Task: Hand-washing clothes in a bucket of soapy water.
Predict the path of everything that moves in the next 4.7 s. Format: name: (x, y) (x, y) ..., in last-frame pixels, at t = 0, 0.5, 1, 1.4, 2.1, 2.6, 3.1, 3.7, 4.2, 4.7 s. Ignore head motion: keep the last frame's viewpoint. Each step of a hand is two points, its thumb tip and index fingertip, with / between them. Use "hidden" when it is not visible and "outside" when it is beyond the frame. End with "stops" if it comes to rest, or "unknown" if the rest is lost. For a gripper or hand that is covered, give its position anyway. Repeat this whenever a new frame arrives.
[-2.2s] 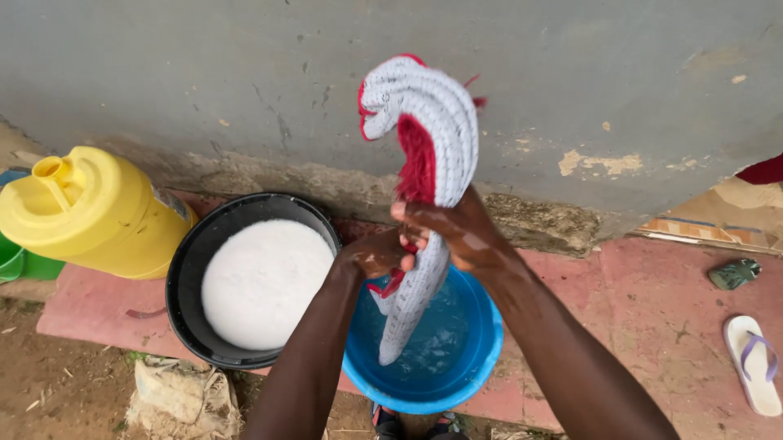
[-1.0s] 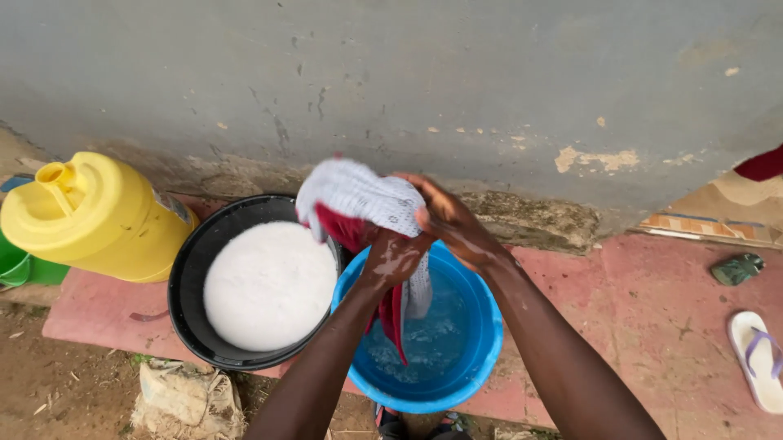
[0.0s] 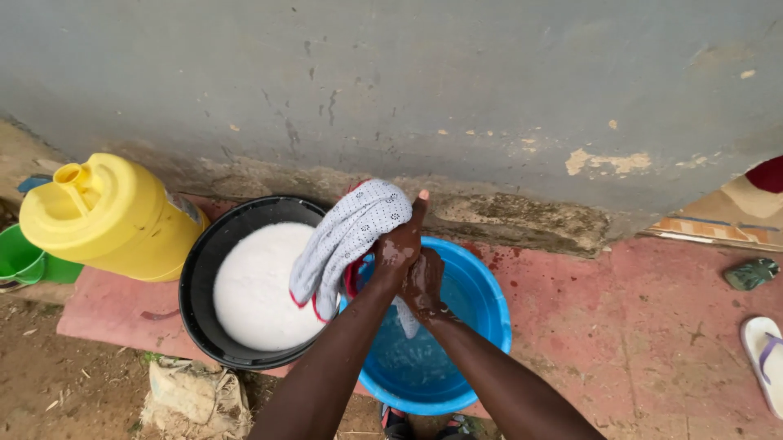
red and white-grey patterned mat: (361, 229) (400, 214) (410, 233) (400, 196) (397, 209) (401, 201) (380, 196) (402, 200) (386, 190) (389, 173)
left hand: (435, 211)/(423, 230) (393, 207)/(430, 222) (449, 283)/(455, 274) (437, 236)/(437, 227) (433, 199)/(435, 196) (455, 188)/(439, 211) (445, 178)/(429, 198) (357, 173)/(419, 164) (453, 220)/(457, 199) (448, 174)/(440, 157)
right hand: (389, 260)/(401, 252) (385, 232)/(387, 219) (384, 210)/(393, 200) (388, 210)/(404, 197) (436, 241)/(410, 194) (393, 242)/(413, 203) (402, 241)/(418, 233) (381, 184)/(381, 169) (376, 162)/(392, 158) (390, 155)/(411, 127)

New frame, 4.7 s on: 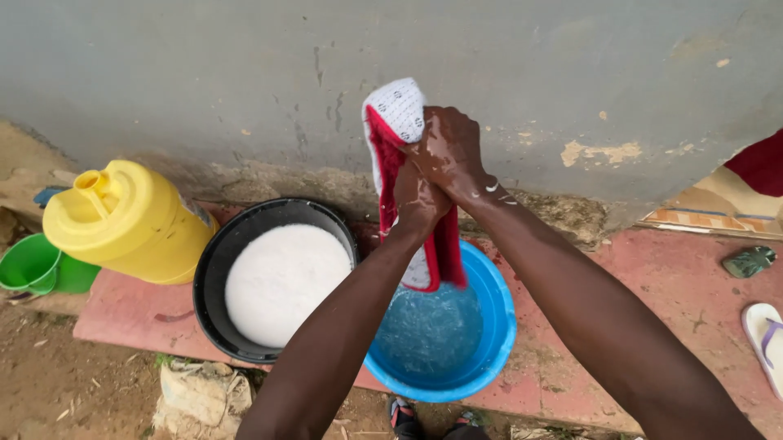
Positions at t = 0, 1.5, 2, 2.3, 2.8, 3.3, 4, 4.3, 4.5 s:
red and white-grey patterned mat: (395, 165) (383, 173) (366, 184) (383, 174) (381, 168) (378, 142) (408, 146) (409, 160) (413, 162)
left hand: (450, 165)/(443, 150) (452, 155)/(453, 155) (422, 132)/(428, 138) (392, 124)/(408, 130) (437, 179)/(444, 177) (439, 155)/(427, 140) (446, 71)/(437, 81) (448, 108)/(445, 112) (457, 135)/(444, 139)
right hand: (397, 146)/(415, 120) (407, 200)/(416, 186) (396, 186)/(406, 186) (374, 135)/(379, 131) (376, 111)/(395, 108) (390, 119)/(396, 99) (442, 144)/(398, 143) (472, 148)/(407, 138) (458, 166)/(406, 159)

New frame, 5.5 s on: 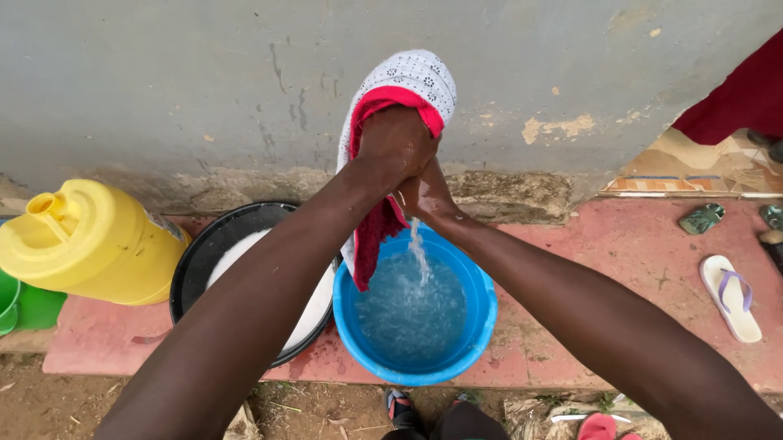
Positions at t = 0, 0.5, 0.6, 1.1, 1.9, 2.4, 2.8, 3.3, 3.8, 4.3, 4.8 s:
red and white-grey patterned mat: (391, 110) (374, 123) (370, 148) (419, 160) (350, 204) (344, 216) (352, 225) (361, 248) (386, 289) (402, 295) (380, 250)
left hand: (433, 133)/(420, 131) (420, 111)/(405, 104) (421, 102)/(403, 93) (500, 125)/(480, 119) (346, 218)/(292, 154) (338, 140)/(323, 119) (275, 155)/(327, 112) (381, 221)/(370, 171) (417, 258)/(426, 241) (416, 233)/(405, 228) (379, 193)/(369, 200)
right hand: (400, 161)/(397, 149) (369, 164)/(382, 144) (386, 167)/(390, 120) (373, 189)/(371, 166) (343, 153)/(335, 136) (361, 183)/(350, 153) (331, 151)/(336, 141) (340, 156)/(348, 149) (349, 208)/(349, 197) (363, 207)/(373, 201) (373, 213)/(392, 172)

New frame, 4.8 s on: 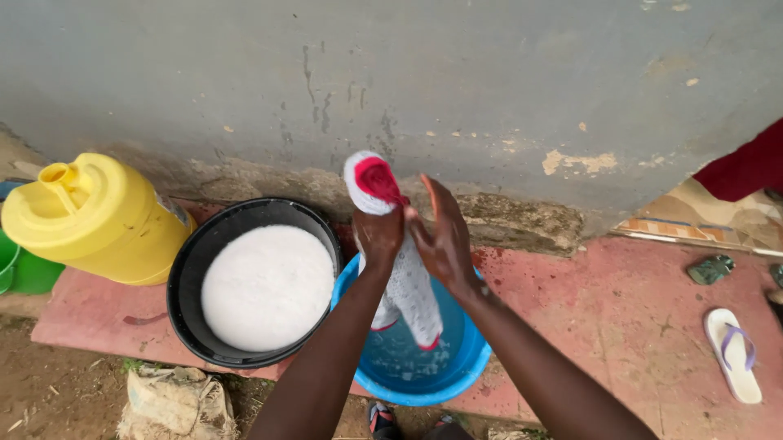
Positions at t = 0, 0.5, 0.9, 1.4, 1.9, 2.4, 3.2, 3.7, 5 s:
red and white-grey patterned mat: (398, 257) (399, 201) (395, 259) (369, 179) (394, 239) (419, 266) (427, 222) (379, 207) (354, 191)
left hand: (404, 199)/(392, 204) (414, 177)/(399, 165) (424, 189)/(432, 178) (393, 148)/(393, 156) (421, 185)/(415, 158) (434, 201)/(441, 178) (402, 247)/(416, 244) (422, 238)/(423, 232) (415, 189)/(417, 165)
right hand: (399, 219)/(422, 181) (393, 224)/(407, 184) (400, 242)/(392, 217) (368, 231)/(423, 179) (392, 220)/(403, 187) (401, 255)/(407, 255) (402, 216)/(398, 199) (386, 217)/(388, 203) (401, 242)/(395, 208)

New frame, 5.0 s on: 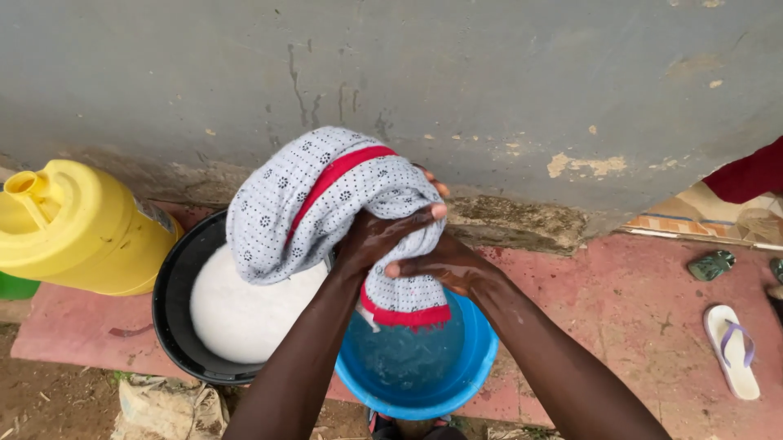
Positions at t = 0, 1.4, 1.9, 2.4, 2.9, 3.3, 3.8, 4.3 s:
red and white-grey patterned mat: (343, 208) (365, 222) (373, 216) (353, 214) (367, 199) (358, 226) (338, 233) (321, 246)
left hand: (408, 205)/(410, 179) (385, 246)/(401, 220) (419, 229)/(428, 226) (413, 236)/(410, 227) (418, 231)/(409, 212) (415, 227)/(410, 224) (383, 223)/(383, 221) (333, 220)/(345, 211)
right hand: (393, 264)/(388, 222) (385, 237)/(383, 194) (443, 202)/(407, 196) (392, 258)/(391, 250) (393, 270)/(397, 247) (389, 256)/(396, 242) (372, 270)/(383, 231) (394, 241)/(378, 221)

